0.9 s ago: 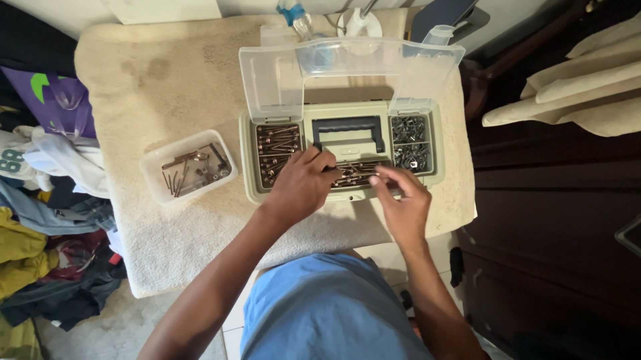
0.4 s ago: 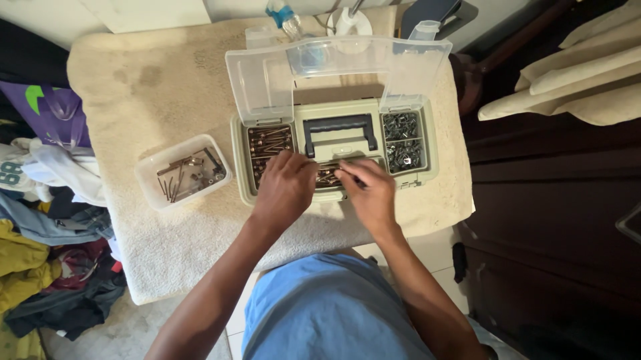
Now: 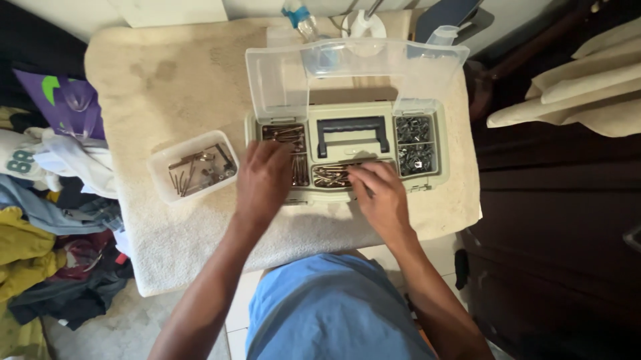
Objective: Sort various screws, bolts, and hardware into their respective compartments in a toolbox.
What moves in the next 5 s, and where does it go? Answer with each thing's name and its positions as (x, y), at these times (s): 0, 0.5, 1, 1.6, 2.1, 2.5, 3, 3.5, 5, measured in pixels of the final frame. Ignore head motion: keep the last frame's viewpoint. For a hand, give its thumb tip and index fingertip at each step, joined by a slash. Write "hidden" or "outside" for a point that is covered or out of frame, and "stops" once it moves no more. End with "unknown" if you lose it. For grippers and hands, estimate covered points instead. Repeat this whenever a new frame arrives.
long copper-colored screw: hidden hidden hidden (334, 170) (287, 158) hidden hidden hidden hidden
left hand: (287, 159)/(292, 151) (279, 144)/(278, 137) (325, 176)/(327, 169) (319, 181)/(322, 181) (274, 166)/(274, 160) (280, 151)/(288, 138) (305, 153)/(310, 147) (356, 182)/(364, 175) (327, 188)/(338, 174)
right hand: (351, 178)/(349, 169) (384, 189)/(386, 177) (402, 187)/(407, 174) (395, 181)/(398, 171) (335, 186)/(331, 179) (340, 189)/(331, 181) (381, 176)/(379, 165) (374, 179)/(375, 167) (385, 172)/(392, 162)

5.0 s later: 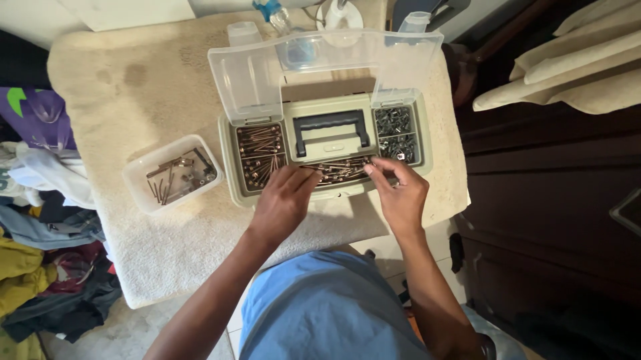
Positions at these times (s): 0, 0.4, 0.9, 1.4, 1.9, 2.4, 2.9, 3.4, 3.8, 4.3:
clear plastic toolbox lid: (325, 58) (325, 58) (325, 58) (325, 58) (325, 58) (325, 58) (325, 58) (325, 58) (332, 136) (338, 149)
left hand: (308, 187)/(318, 173) (294, 178)/(305, 171) (277, 180)/(281, 167) (303, 172)/(307, 171) (337, 172)/(341, 162) (303, 175)/(301, 172) (249, 165)/(250, 157) (222, 82)/(199, 46) (238, 147)/(250, 138) (273, 195)/(232, 165)
right hand: (368, 168)/(374, 157) (356, 170)/(358, 156) (362, 172)/(362, 162) (357, 170)/(358, 156) (373, 169)/(373, 157) (368, 163)/(366, 154) (353, 176)/(337, 165) (459, 58)/(466, 41) (467, 115)/(457, 113) (411, 177)/(428, 114)

